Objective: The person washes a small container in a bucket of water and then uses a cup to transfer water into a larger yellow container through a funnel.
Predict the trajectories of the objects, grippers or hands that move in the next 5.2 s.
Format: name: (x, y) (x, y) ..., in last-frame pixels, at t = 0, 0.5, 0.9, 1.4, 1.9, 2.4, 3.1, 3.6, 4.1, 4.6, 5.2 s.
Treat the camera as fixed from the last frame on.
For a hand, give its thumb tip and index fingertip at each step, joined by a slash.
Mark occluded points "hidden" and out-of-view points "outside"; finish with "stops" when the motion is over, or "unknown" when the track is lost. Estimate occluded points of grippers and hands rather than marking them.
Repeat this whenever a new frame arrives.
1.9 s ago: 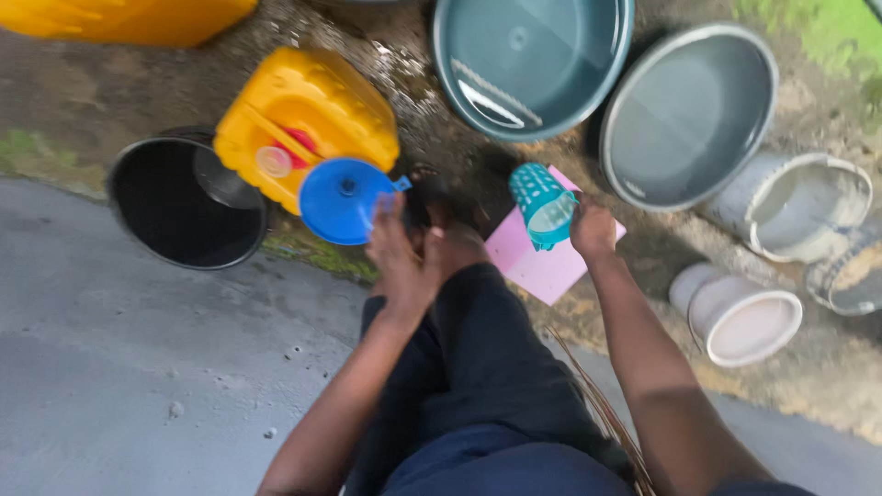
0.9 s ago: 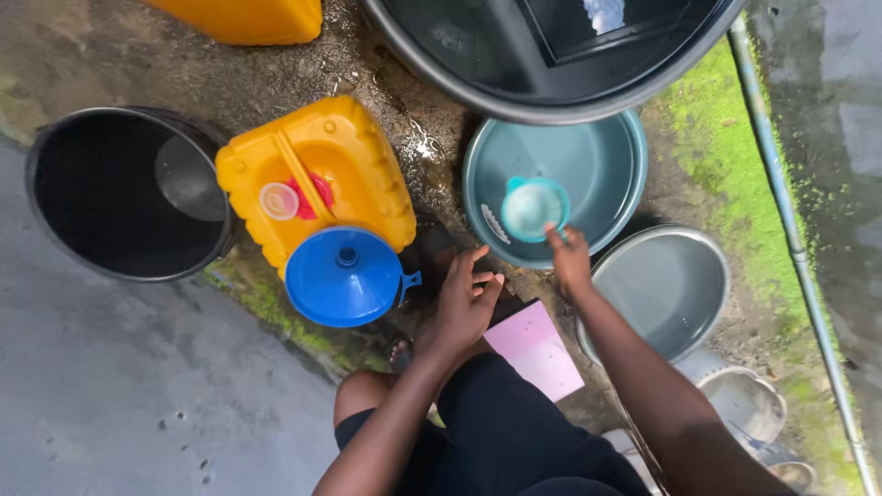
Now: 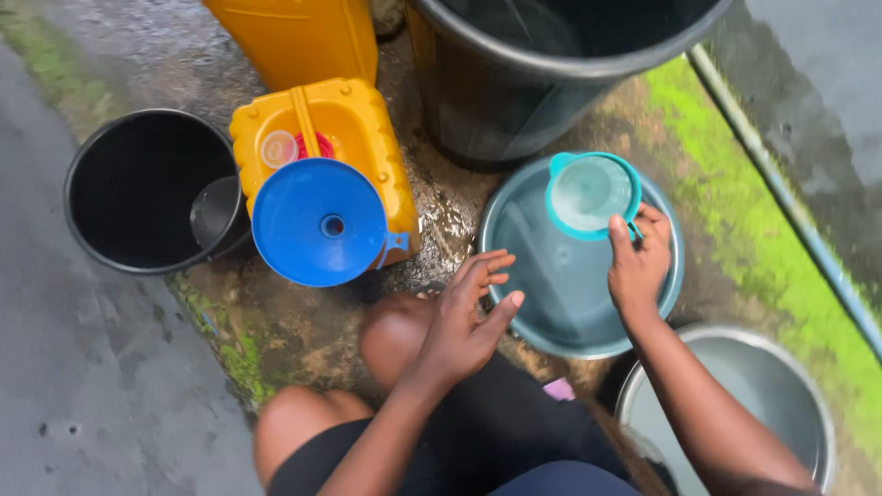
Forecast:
teal plastic jug with white dots: (591, 196) (567, 7) (535, 6) (562, 6) (531, 28) outside (385, 111) (417, 155) (408, 177) (383, 189) (375, 196)
left hand: (516, 296)/(509, 257) (547, 278)/(523, 238) (466, 252)/(440, 217) (380, 254)/(257, 213) (316, 238)/(234, 221) (367, 292)/(233, 226) (359, 278)/(240, 217) (359, 283)/(261, 217) (359, 288)/(255, 220) (357, 288)/(243, 225) (358, 290)/(244, 225)
right hand: (612, 221)/(618, 219) outside/(617, 20) (553, 3)/(587, 1) (531, 35)/(563, 15) (548, 3)/(579, 11) outside (410, 50)/(426, 68) (419, 117)/(459, 120) (416, 158)/(448, 137) (387, 174)/(424, 149) (365, 180)/(404, 158)

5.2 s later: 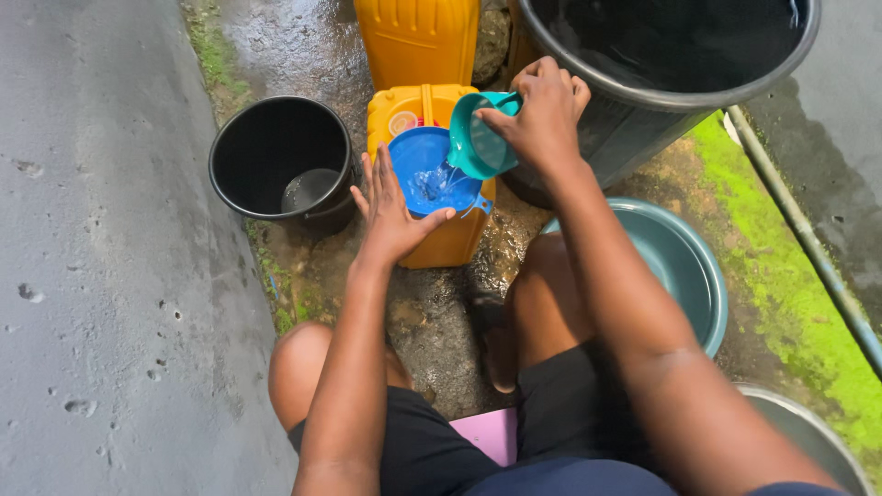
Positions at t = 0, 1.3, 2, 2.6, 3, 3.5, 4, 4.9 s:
teal plastic jug with white dots: (485, 134) (494, 113) (495, 105) (496, 104) (494, 100) (497, 108) (664, 0) (644, 68)
right hand: (480, 118)/(515, 103) (470, 106)/(485, 86) (454, 118)/(467, 99) (453, 136)/(457, 111) (455, 143)/(447, 114) (506, 81)/(530, 57) outside (615, 47)/(636, 26)

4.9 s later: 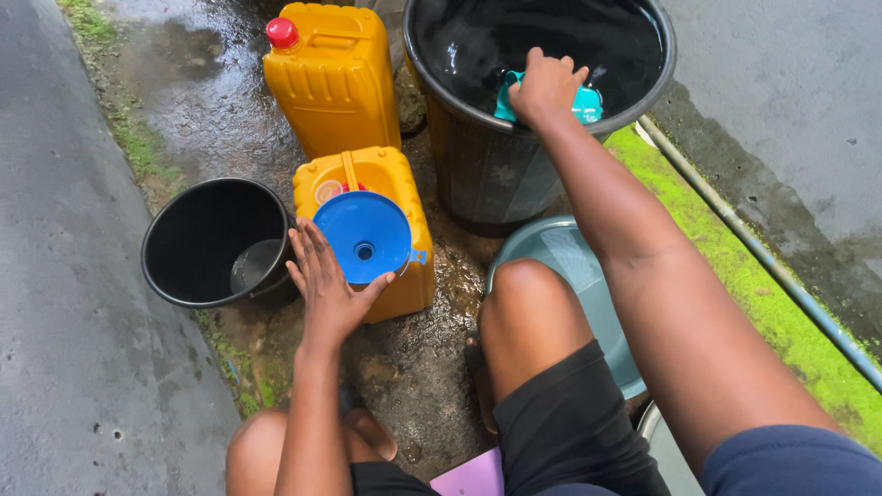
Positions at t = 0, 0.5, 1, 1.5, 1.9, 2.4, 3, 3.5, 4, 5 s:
teal plastic jug with white dots: (549, 101) (532, 85) (489, 99) (426, 121) (422, 172) (417, 181) (415, 187) (408, 191) (402, 194) (418, 190)
right hand: (518, 85)/(533, 65) (569, 66)/(571, 65) unknown

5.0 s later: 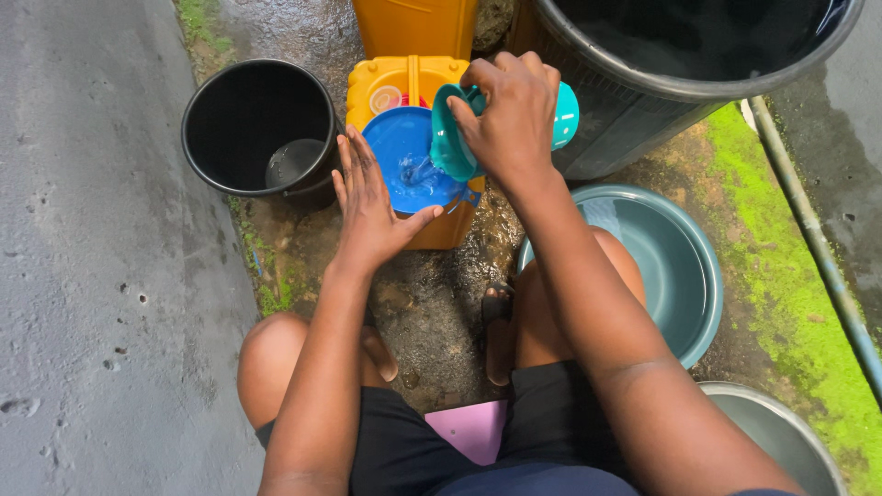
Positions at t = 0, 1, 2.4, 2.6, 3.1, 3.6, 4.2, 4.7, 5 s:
teal plastic jug with white dots: (496, 125) (499, 121) (491, 123) (473, 128) (472, 91) (537, 94) (554, 86) (566, 75) (566, 75)
right hand: (450, 103)/(468, 88) (440, 98)/(458, 94) (440, 104)/(454, 97) (461, 86)/(476, 81) (498, 64)/(510, 48) (570, 59)/(570, 43) (582, 47)/(577, 21) (417, 123)/(417, 73) (299, 205)/(273, 155)

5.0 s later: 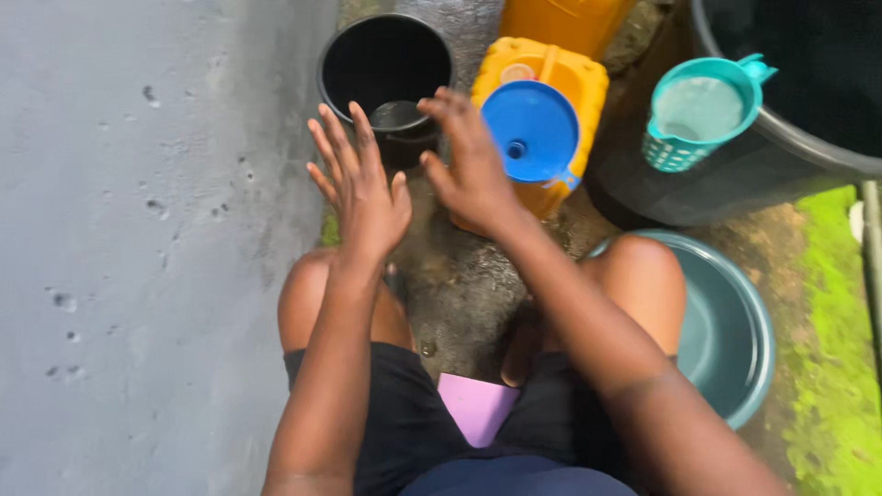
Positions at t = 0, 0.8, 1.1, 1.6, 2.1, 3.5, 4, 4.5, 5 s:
small black bucket: (386, 77) (368, 87) (371, 93) outside outside (757, 476) outside outside (529, 495)
left hand: (403, 175)/(348, 105) (368, 143)/(321, 110) (350, 133)/(295, 122) outside (712, 18)/outside outside outside outside outside
right hand: (427, 161)/(426, 109) (365, 151)/(370, 143) (373, 155)/(371, 145) (400, 38)/(398, 7) (682, 116)/(697, 80) outside outside outside outside

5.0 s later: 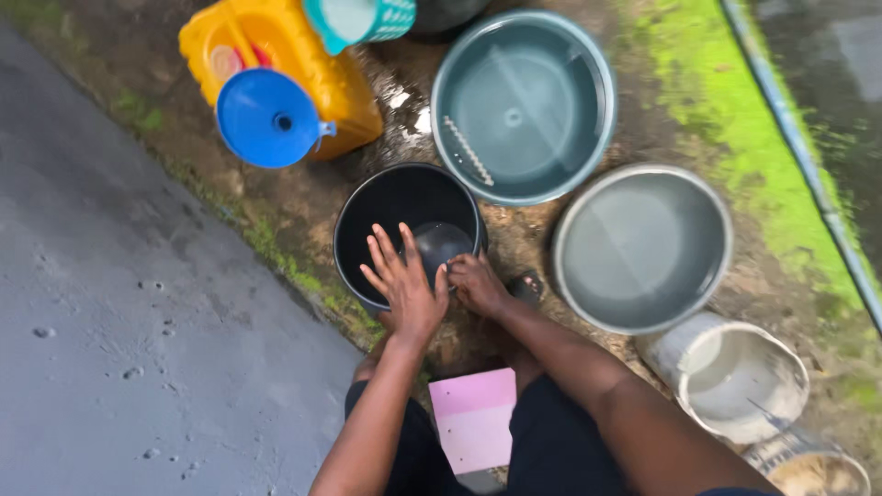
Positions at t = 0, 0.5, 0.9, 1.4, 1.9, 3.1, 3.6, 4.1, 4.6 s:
small black bucket: (409, 237) (418, 205) (432, 217) (398, 232) stops
blue-green plastic basin: (524, 107) (524, 107) (524, 107) (544, 72) (535, 60) (534, 72) (538, 64) (551, 59) (524, 126)
left hand: (442, 264)/(400, 226) (428, 260)/(392, 224) (448, 248)/(415, 204) (494, 190)/(460, 146) (471, 143)/(434, 114) (446, 153)/(437, 144) (450, 147)/(438, 143) (455, 199)/(441, 196) (469, 274)/(452, 276)
right hand: (457, 289)/(444, 281) (463, 247)/(453, 239) (478, 248)/(473, 227) (533, 180)/(534, 153) (576, 111)/(580, 90) (598, 91)/(612, 87) (608, 87)/(618, 76) (633, 67)/(653, 53) (606, 77)/(620, 58)

